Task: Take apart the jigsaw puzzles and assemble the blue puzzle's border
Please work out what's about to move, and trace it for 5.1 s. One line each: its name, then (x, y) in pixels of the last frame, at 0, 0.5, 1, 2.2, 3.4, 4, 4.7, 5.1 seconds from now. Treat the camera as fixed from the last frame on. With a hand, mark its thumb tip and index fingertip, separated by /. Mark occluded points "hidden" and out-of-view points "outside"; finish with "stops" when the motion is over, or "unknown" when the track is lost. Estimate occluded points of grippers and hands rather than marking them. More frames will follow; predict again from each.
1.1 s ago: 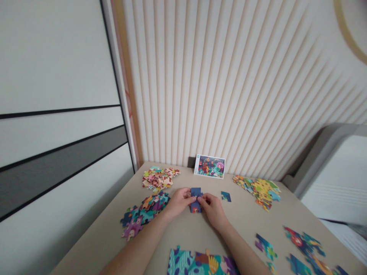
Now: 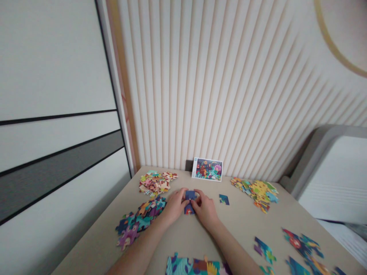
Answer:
blue puzzle piece with red fox: (298, 244) (298, 244) (298, 244) (298, 244) (297, 244) (209, 218) (189, 218) (188, 216)
left hand: (186, 201)/(188, 192) (187, 201)/(190, 199) (189, 205)/(193, 204) (188, 201)/(192, 201) stops
right hand: (194, 202)/(193, 192) (195, 203)/(192, 196) (194, 210)/(191, 203) outside/(185, 263) (289, 243)/(292, 230) (205, 220)/(205, 210) (192, 226)/(189, 219) (190, 224)/(189, 217)

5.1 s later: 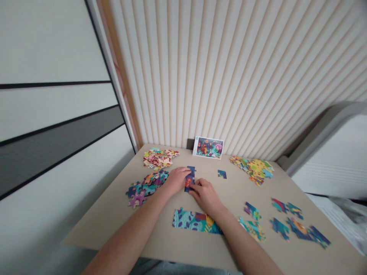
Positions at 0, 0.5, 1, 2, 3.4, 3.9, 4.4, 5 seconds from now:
red and teal puzzle piece: (279, 205) (279, 205) (279, 205) (234, 190) (192, 194) (188, 197) stops
right hand: (190, 192)/(189, 187) (190, 192)/(189, 189) (212, 182)/(209, 179) (236, 188)/(234, 182) (197, 192)/(197, 195) (191, 202)/(193, 211) (190, 204)/(187, 199) (193, 204)/(189, 199)

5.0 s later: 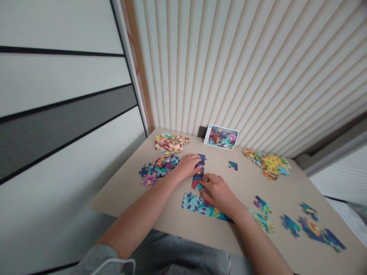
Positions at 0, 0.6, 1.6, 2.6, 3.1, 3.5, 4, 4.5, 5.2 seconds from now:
assembled floral puzzle border strip: (216, 213) (216, 213) (228, 211) (228, 212) (228, 212) (228, 212) (230, 213) (230, 213) (229, 208)
left hand: (201, 166)/(203, 160) (201, 166)/(203, 160) (200, 166)/(203, 161) (201, 166)/(203, 161) (201, 166)/(203, 161) (200, 166)/(203, 161) (203, 167)/(204, 163) (193, 211)/(202, 203) (191, 208)/(203, 202)
right hand: (203, 191)/(198, 185) (200, 191)/(196, 187) (209, 214)/(201, 202) (199, 211)/(194, 200) (199, 206)/(194, 198) (199, 206)/(194, 198) (207, 210)/(203, 198) (210, 210)/(202, 199) (211, 214)/(205, 199)

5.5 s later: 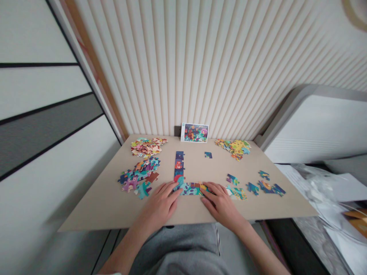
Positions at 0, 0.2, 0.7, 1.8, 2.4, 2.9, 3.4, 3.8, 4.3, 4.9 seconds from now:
purple and green puzzle piece: (232, 180) (232, 180) (232, 180) (232, 180) (232, 180) (232, 180) (232, 180) (232, 180) (239, 177) (226, 166)
left hand: (175, 199)/(185, 190) (175, 199)/(185, 190) (192, 201)/(201, 188) (193, 202)/(200, 190) (191, 200)/(200, 189) (190, 199)/(198, 190) (192, 202)/(200, 189) (190, 200)/(198, 190) (183, 192)/(184, 180) (183, 192)/(183, 181)
right hand: (206, 199)/(199, 190) (206, 199)/(198, 191) (207, 200)/(199, 190) (234, 198)/(228, 191) (218, 204)/(211, 191) (213, 202)/(205, 195) (213, 204)/(205, 195) (226, 197)/(219, 192) (246, 179)/(245, 176) (228, 170)/(228, 161)

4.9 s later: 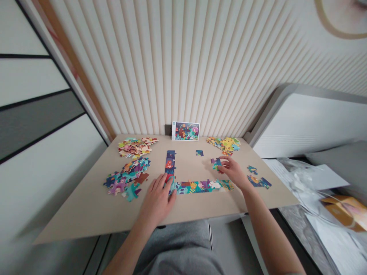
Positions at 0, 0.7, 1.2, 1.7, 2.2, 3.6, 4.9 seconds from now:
purple and green puzzle piece: (217, 163) (226, 174) stops
blue and teal corner puzzle piece: (200, 153) (200, 153) (200, 153) (200, 153) (200, 153) (200, 153) (213, 154)
right hand: (219, 166)/(219, 159) (229, 174)/(227, 172) (228, 174)/(226, 171) (230, 174)/(226, 173) (253, 173)/(254, 170) (214, 179)/(212, 180) (213, 162)/(210, 155)

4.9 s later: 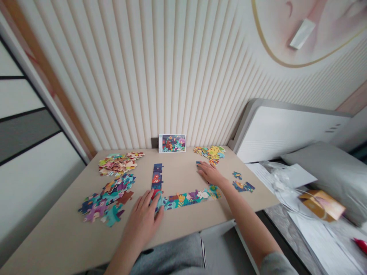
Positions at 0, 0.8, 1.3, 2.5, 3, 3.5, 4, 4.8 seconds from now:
dark blue edge puzzle piece: (249, 186) (252, 183) (199, 161) (174, 173) (174, 173) (173, 172) (171, 179) (172, 182)
left hand: (161, 208)/(161, 195) (161, 207)/(160, 195) (171, 176)/(173, 170) (174, 180)/(174, 169) (175, 179)/(174, 169) (174, 179)/(171, 170) (176, 186)/(168, 179) (174, 187)/(171, 179)
right hand: (200, 171)/(197, 165) (253, 184)/(255, 183) (203, 160)/(200, 158) (200, 166)/(202, 164) stops

